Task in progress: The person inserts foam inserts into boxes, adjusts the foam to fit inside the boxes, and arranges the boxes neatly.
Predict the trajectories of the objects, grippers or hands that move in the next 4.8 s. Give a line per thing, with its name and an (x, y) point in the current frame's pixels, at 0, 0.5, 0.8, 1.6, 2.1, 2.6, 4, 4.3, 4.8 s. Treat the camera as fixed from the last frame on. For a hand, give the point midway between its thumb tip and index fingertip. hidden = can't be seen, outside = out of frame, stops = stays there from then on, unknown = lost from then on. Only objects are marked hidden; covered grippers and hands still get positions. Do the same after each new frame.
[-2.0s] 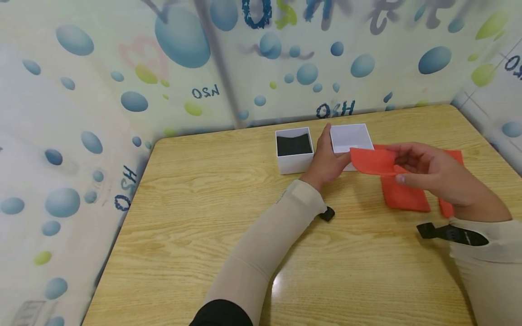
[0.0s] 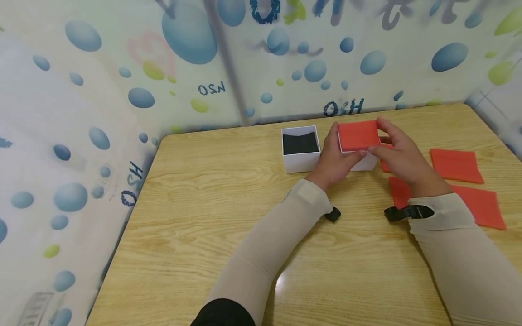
red foam insert: (386, 159) (386, 159) (386, 159) (386, 159) (386, 159) (386, 159) (398, 159) stops
right hand: (368, 128) (361, 135) (356, 145) (355, 151) (354, 155) (357, 149) (401, 156) (400, 160) (400, 163)

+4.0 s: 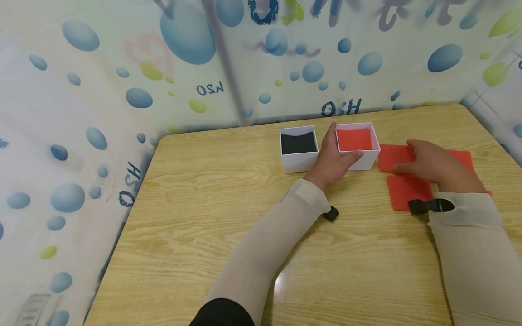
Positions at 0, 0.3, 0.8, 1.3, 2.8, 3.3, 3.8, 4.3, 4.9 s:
red foam insert: (396, 158) (395, 158) (395, 158) (394, 156) (386, 123) (362, 131) (357, 135) stops
right hand: (398, 155) (397, 160) (397, 162) (397, 163) (394, 122) (370, 130) (364, 134) (364, 133) (360, 137)

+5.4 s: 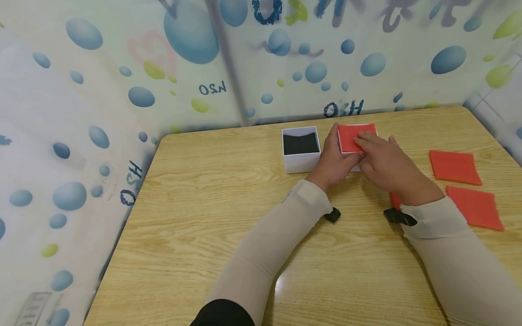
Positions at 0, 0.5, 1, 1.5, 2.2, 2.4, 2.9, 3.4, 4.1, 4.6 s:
red foam insert: (396, 199) (396, 199) (396, 199) (396, 199) (396, 199) (396, 199) (396, 199) (403, 195) (401, 172) (388, 145)
right hand: (356, 149) (359, 147) (360, 154) (364, 148) (387, 158) (405, 171) (416, 199) (417, 201) (425, 173) (409, 142)

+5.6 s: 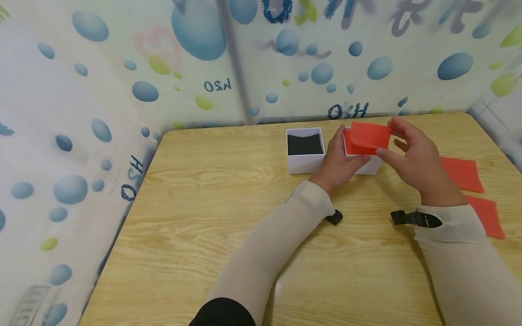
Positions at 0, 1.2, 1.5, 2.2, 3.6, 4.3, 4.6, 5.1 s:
red foam insert: (370, 136) (364, 140) (364, 139) (364, 141) (363, 141) stops
right hand: (380, 131) (374, 133) (374, 134) (374, 134) (361, 158) (355, 157) (355, 160) (364, 150)

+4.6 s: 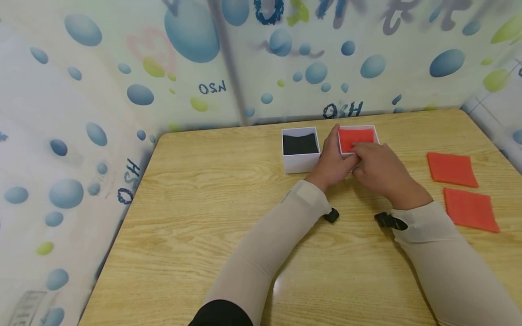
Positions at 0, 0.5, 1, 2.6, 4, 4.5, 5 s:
red foam insert: (471, 210) (471, 210) (471, 210) hidden (384, 142) (366, 136) (359, 136)
right hand: (350, 158) (358, 148) (407, 156) unknown

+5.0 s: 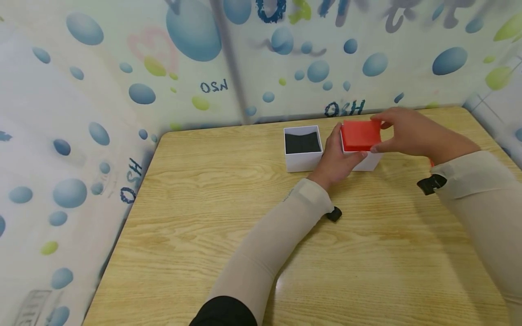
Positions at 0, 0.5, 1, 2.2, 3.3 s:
right hand: (369, 134) (366, 138) (356, 153) (355, 162) (410, 141)

